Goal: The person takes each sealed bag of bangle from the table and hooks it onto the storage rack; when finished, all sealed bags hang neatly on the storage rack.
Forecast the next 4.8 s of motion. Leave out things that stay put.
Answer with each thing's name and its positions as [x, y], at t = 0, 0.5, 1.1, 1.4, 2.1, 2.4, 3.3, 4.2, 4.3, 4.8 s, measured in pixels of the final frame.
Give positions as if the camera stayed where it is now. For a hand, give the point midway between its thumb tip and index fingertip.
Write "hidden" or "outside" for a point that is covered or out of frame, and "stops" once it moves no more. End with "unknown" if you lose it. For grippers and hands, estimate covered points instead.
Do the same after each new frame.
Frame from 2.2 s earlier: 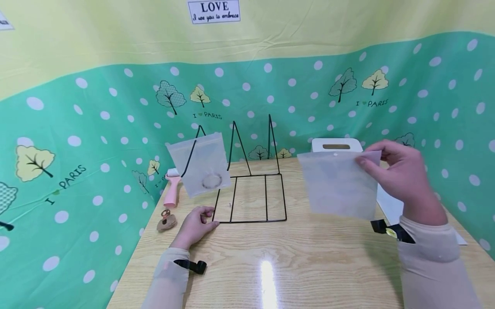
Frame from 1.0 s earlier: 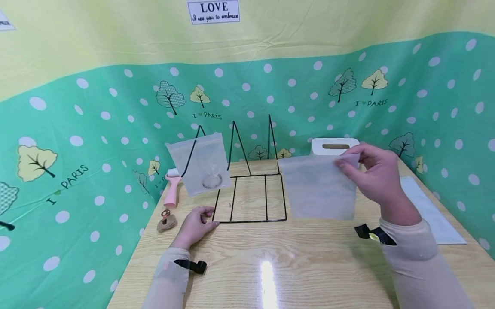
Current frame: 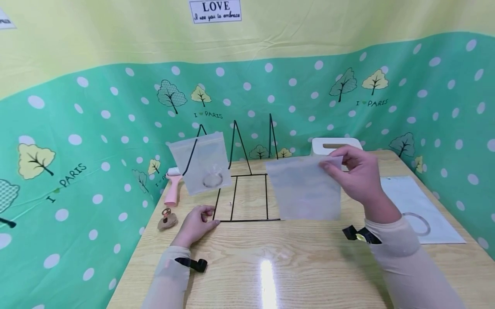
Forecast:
frosted sealed plastic bag: [306, 187] [296, 188] [284, 190] [276, 193] [260, 194] [254, 196] [245, 195] [236, 192] stops
left hand: [213, 216] [215, 214] [227, 214] [232, 216] [237, 224] [238, 225] [228, 221] [216, 217] stops
right hand: [326, 164] [314, 166] [301, 169] [292, 172] [277, 176] [271, 177] [264, 180] [257, 176] stops

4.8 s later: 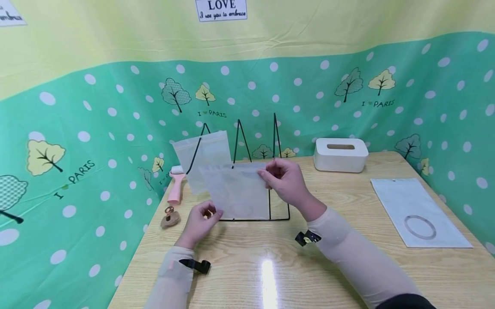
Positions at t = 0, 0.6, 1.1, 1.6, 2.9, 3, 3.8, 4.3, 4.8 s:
frosted sealed plastic bag: [237, 191] [237, 185] [238, 180] [238, 174] [239, 162] stops
left hand: [217, 215] [215, 206] [215, 201] [215, 195] [217, 180] stops
right hand: [258, 174] [258, 168] [259, 163] [259, 156] [258, 142] stops

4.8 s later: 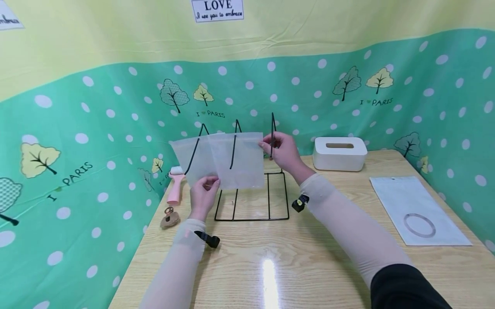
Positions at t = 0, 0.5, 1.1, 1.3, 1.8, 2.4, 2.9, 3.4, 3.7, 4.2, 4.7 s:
left hand: [215, 180] [213, 186] [211, 200] [211, 204] [214, 210] [216, 213] stops
right hand: [258, 143] [268, 141] [294, 145] [306, 146] [342, 150] [378, 154] [392, 155] [400, 159] [400, 162] [401, 164] [402, 172]

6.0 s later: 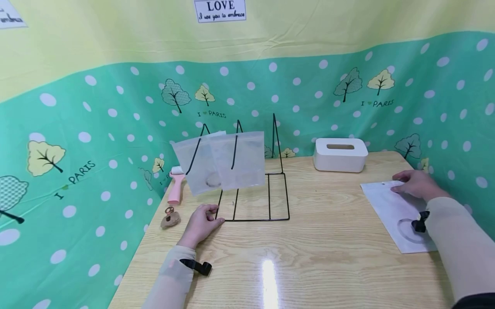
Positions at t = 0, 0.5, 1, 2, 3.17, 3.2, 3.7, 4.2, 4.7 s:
frosted sealed bag with bangle: [402, 215] [401, 215] [395, 208] [387, 193] [386, 183] [387, 183] [387, 183] [373, 184] [363, 183]
right hand: [395, 186] [395, 188] [396, 180] [403, 165] [412, 161] [412, 160] [411, 157] [397, 159] [388, 158]

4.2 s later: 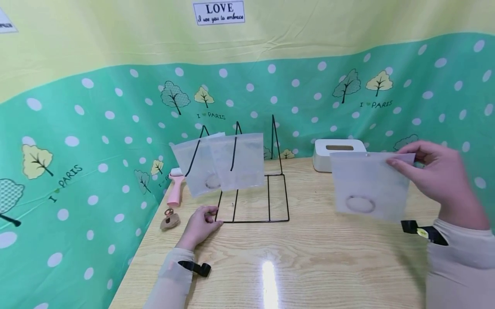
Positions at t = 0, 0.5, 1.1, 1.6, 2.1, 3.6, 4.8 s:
frosted sealed bag with bangle: [371, 185] [361, 184] [347, 185] [340, 184] [328, 185] [292, 189] [275, 188]
left hand: [217, 216] [216, 216] [217, 217] [216, 216] [216, 216] [227, 216] [249, 216]
right hand: [396, 160] [386, 158] [371, 160] [367, 159] [354, 159] [308, 166] [292, 163]

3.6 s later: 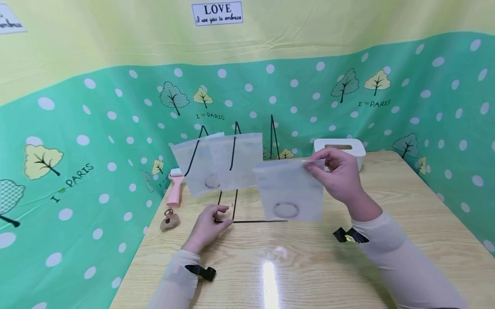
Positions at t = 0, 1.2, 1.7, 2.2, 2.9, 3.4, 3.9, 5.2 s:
frosted sealed bag with bangle: [291, 189] [274, 188] [273, 182] [273, 173] [272, 163] [272, 160] stops
left hand: [227, 216] [249, 216] [248, 210] [249, 201] [248, 191] [251, 187] stops
right hand: [307, 165] [290, 162] [289, 157] [288, 148] [286, 138] [286, 134] [286, 133] [294, 137]

